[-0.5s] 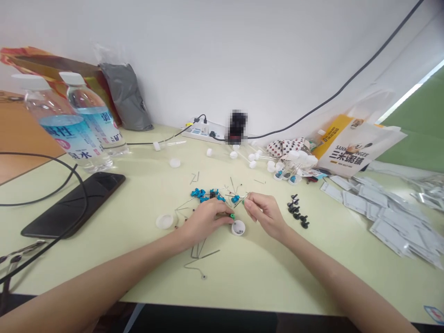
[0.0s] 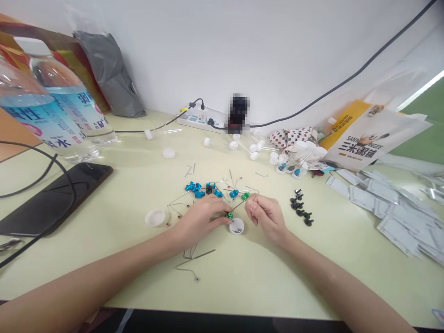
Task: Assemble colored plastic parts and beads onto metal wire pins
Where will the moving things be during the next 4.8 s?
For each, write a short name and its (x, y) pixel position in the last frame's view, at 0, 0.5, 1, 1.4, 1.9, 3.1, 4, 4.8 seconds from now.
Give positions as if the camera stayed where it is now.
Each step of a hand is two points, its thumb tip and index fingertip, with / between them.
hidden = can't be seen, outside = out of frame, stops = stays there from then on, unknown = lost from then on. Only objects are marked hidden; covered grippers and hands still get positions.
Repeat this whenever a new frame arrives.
green plastic part: (230, 215) (230, 216) (229, 216) (227, 213) (223, 211) stops
metal wire pin: (239, 204) (236, 209) (236, 208) (235, 207) (228, 202) (224, 199) stops
thin metal wire pin: (253, 189) (253, 189) (253, 189) (253, 189) (253, 189) (258, 184) (237, 221) (236, 225)
left hand: (231, 219)/(232, 219) (231, 220)/(232, 221) (230, 220)/(231, 221) (228, 217)/(228, 216) (227, 215)/(221, 215) (216, 196)/(216, 179) (230, 241)/(239, 232) (222, 231)/(233, 234)
right hand: (252, 204)/(253, 219) (245, 210)/(250, 225) (243, 209)/(252, 227) (249, 200)/(245, 214) (257, 187)/(252, 191) (263, 191)/(262, 194) (247, 219)/(250, 225) (244, 225)/(250, 232)

